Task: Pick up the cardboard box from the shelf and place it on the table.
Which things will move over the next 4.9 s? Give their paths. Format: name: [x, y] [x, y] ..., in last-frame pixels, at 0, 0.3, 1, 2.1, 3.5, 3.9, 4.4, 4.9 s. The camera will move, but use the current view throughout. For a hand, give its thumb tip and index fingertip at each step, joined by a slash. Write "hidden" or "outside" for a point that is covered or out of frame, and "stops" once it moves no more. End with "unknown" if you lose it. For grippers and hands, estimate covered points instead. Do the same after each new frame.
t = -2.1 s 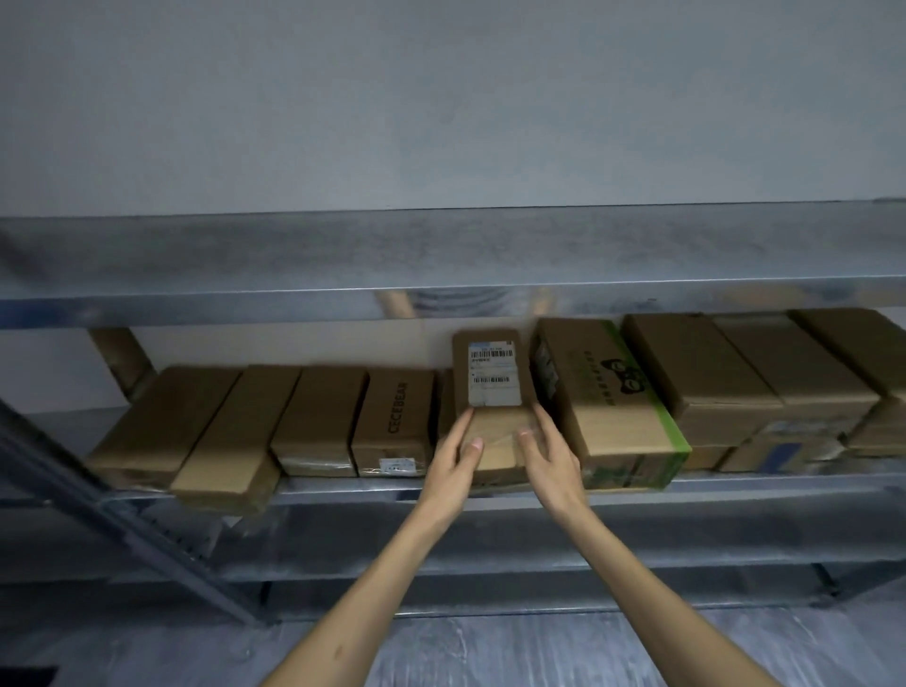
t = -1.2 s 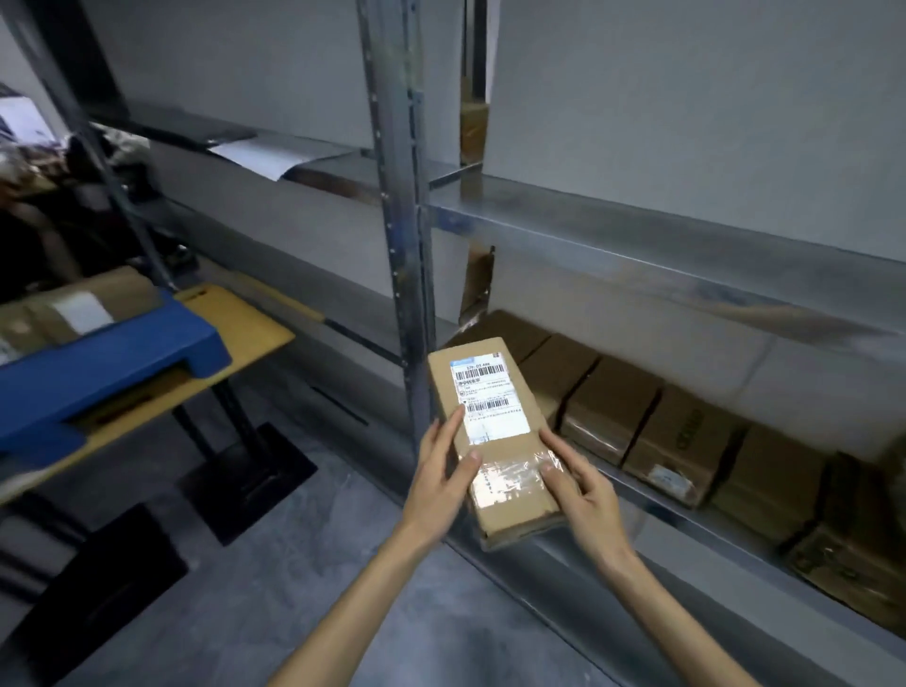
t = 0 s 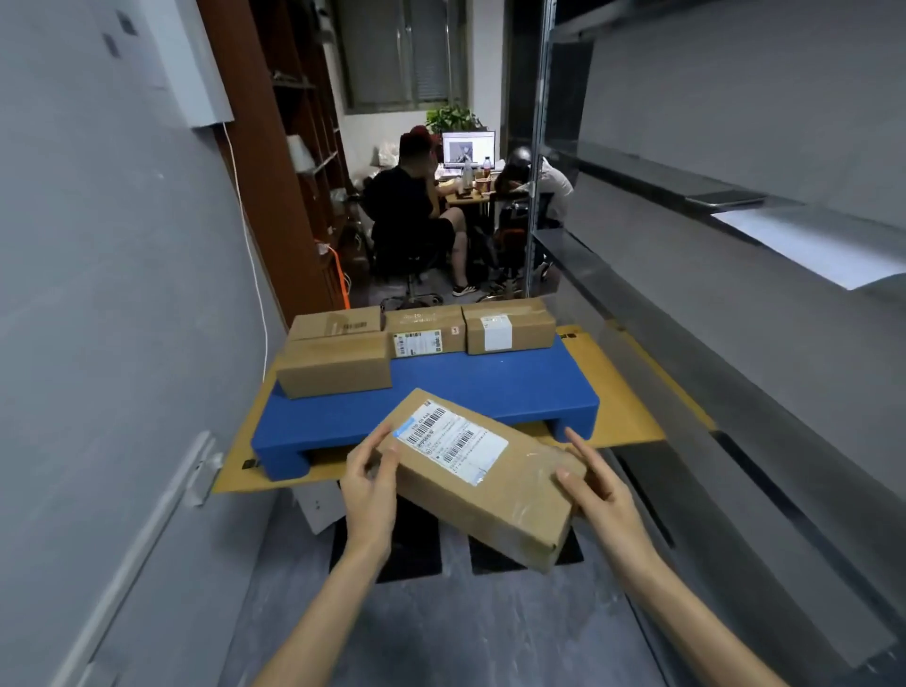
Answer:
long cardboard box with white shipping label on top: [478, 475] [481, 414] [439, 358] stops
left hand: [397, 439]/[393, 420] [414, 400]/[407, 383] [393, 353]/[387, 347] [410, 356]/[393, 347] [474, 353]/[467, 331] [690, 480]/[695, 440] outside unknown
right hand: [556, 467]/[565, 425] [539, 418]/[547, 386] [482, 350]/[485, 334] [476, 349]/[475, 335] [539, 378]/[560, 356] [786, 584]/[854, 560] unknown

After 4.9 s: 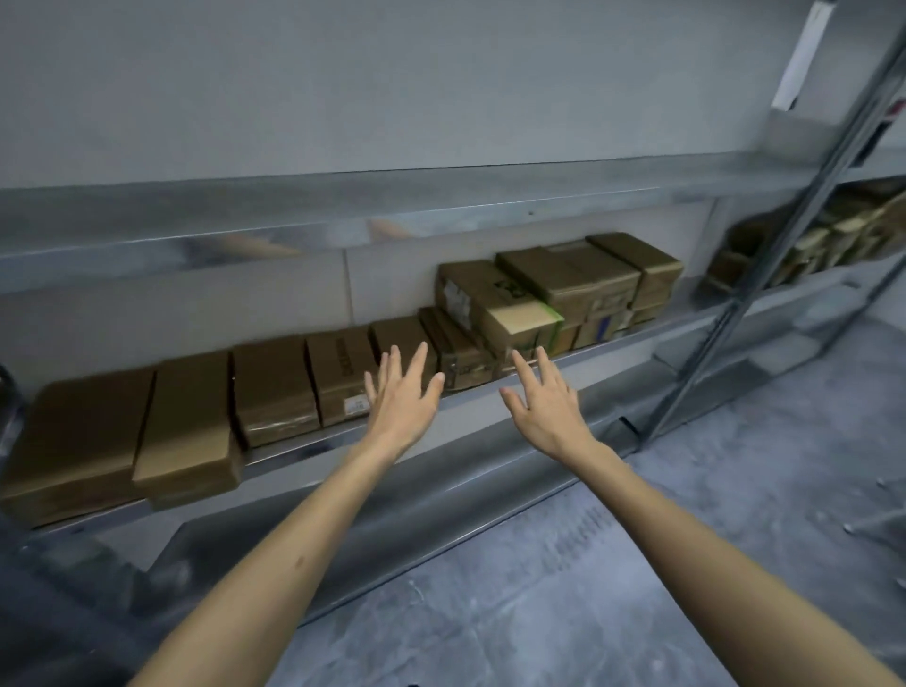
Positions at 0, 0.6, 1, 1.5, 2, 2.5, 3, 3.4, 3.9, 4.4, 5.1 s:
cardboard box with green stripe and cat logo: [498, 309] [498, 309] [502, 306] [509, 308] [406, 376] [140, 656] outside hidden hidden hidden hidden
left hand: [437, 373]/[420, 343] [509, 313]/[488, 301] [510, 314]/[484, 304] [514, 335]/[498, 313] [434, 403]/[384, 388] outside unknown
right hand: [505, 385]/[518, 350] [541, 320]/[544, 302] [541, 312]/[532, 300] [552, 310]/[542, 297] [457, 361]/[443, 341] [227, 558]/[174, 560] outside outside outside unknown

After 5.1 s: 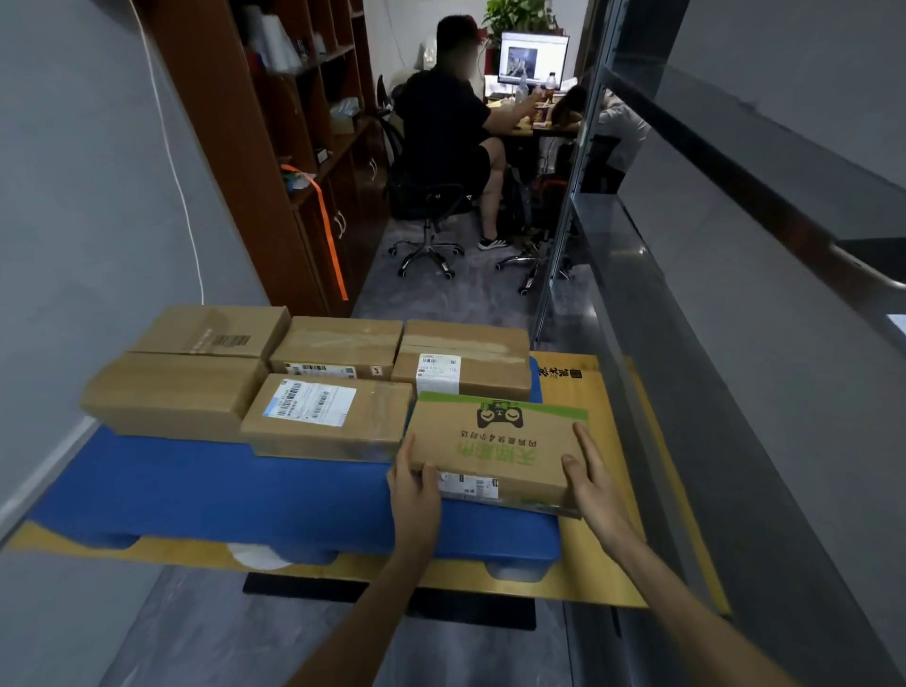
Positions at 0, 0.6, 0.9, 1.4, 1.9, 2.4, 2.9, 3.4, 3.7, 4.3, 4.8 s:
cardboard box with green stripe and cat logo: [497, 449] [484, 432] [479, 429] [479, 429] [472, 438] stops
left hand: [428, 460]/[409, 434] [424, 448]/[399, 424] [420, 448]/[395, 424] [410, 451]/[384, 424] [399, 489]/[390, 444] outside unknown
right hand: [568, 450]/[579, 419] [548, 433]/[557, 403] [543, 432]/[553, 402] [538, 435]/[549, 404] [536, 561]/[565, 517] outside unknown

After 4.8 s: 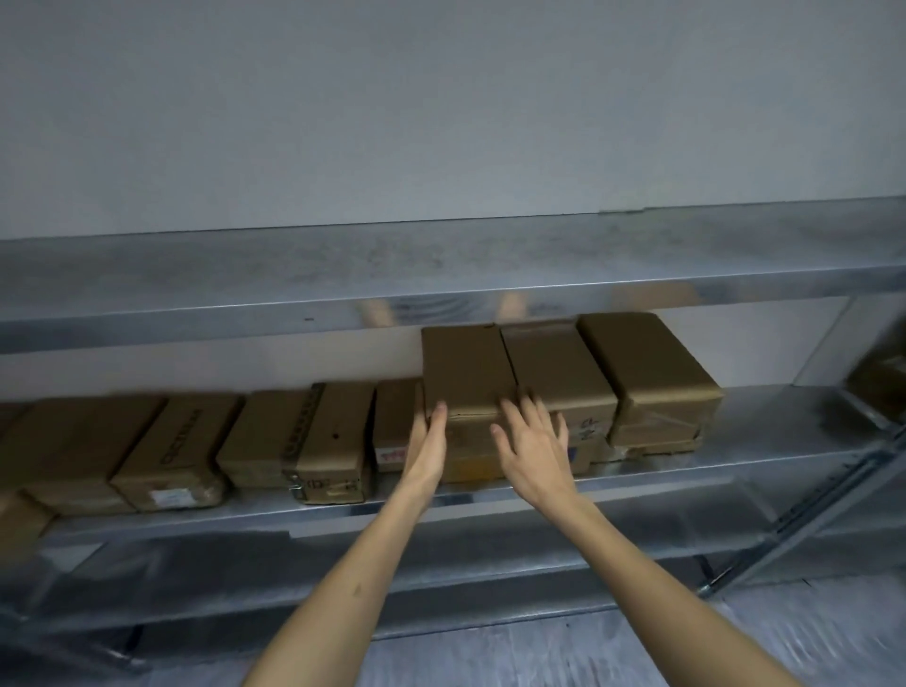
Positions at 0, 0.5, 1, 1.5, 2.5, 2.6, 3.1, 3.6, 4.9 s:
wide brown cardboard box with scribbled side label: [469, 382] [446, 401] [163, 524] outside hidden hidden hidden hidden hidden
left hand: [442, 400]/[417, 408] [404, 419]/[389, 408] outside/[28, 568] unknown
right hand: [496, 422]/[503, 396] [492, 413]/[497, 385] [206, 482]/[217, 427] outside unknown

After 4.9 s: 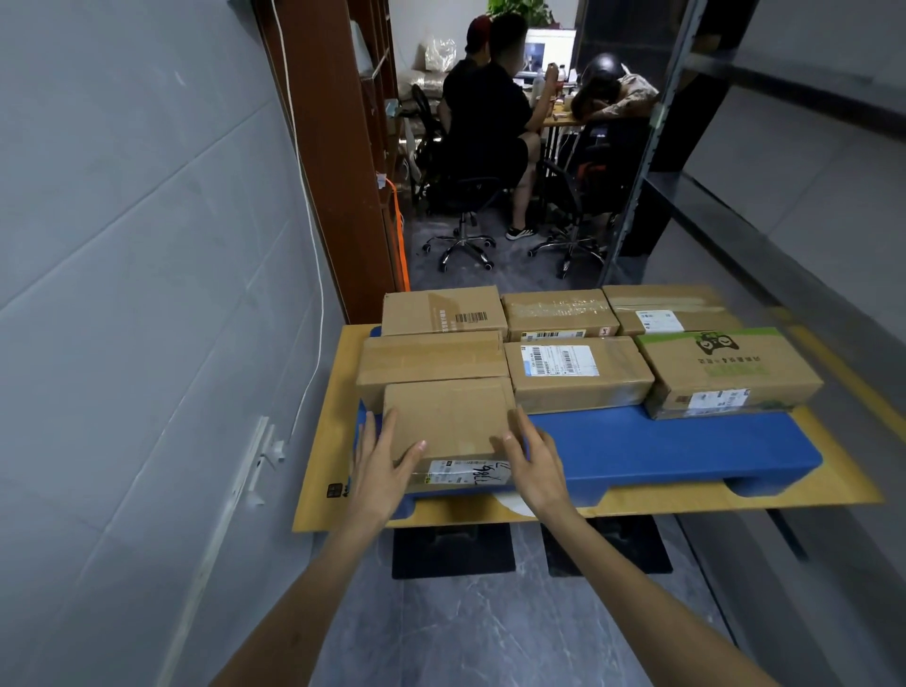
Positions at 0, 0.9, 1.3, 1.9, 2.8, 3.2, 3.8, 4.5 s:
left hand: [422, 439]/[392, 405] outside unknown
right hand: [507, 430]/[522, 404] outside unknown

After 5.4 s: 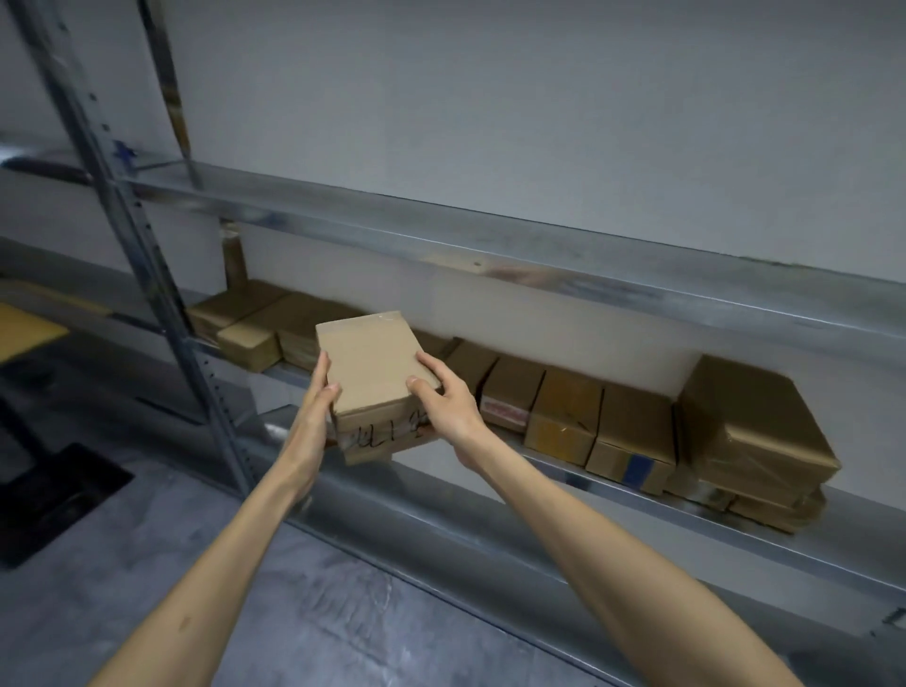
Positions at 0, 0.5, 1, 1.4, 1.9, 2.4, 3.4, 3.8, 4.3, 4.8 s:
pale cardboard box with handwriting on its end: [377, 380] [177, 363] outside outside outside outside outside outside outside outside
left hand: [336, 377]/[324, 343] [113, 371]/[123, 342] outside outside outside outside outside outside outside outside
right hand: [410, 375]/[417, 350] [202, 353]/[234, 326] outside/[50, 317] outside outside outside outside outside outside outside

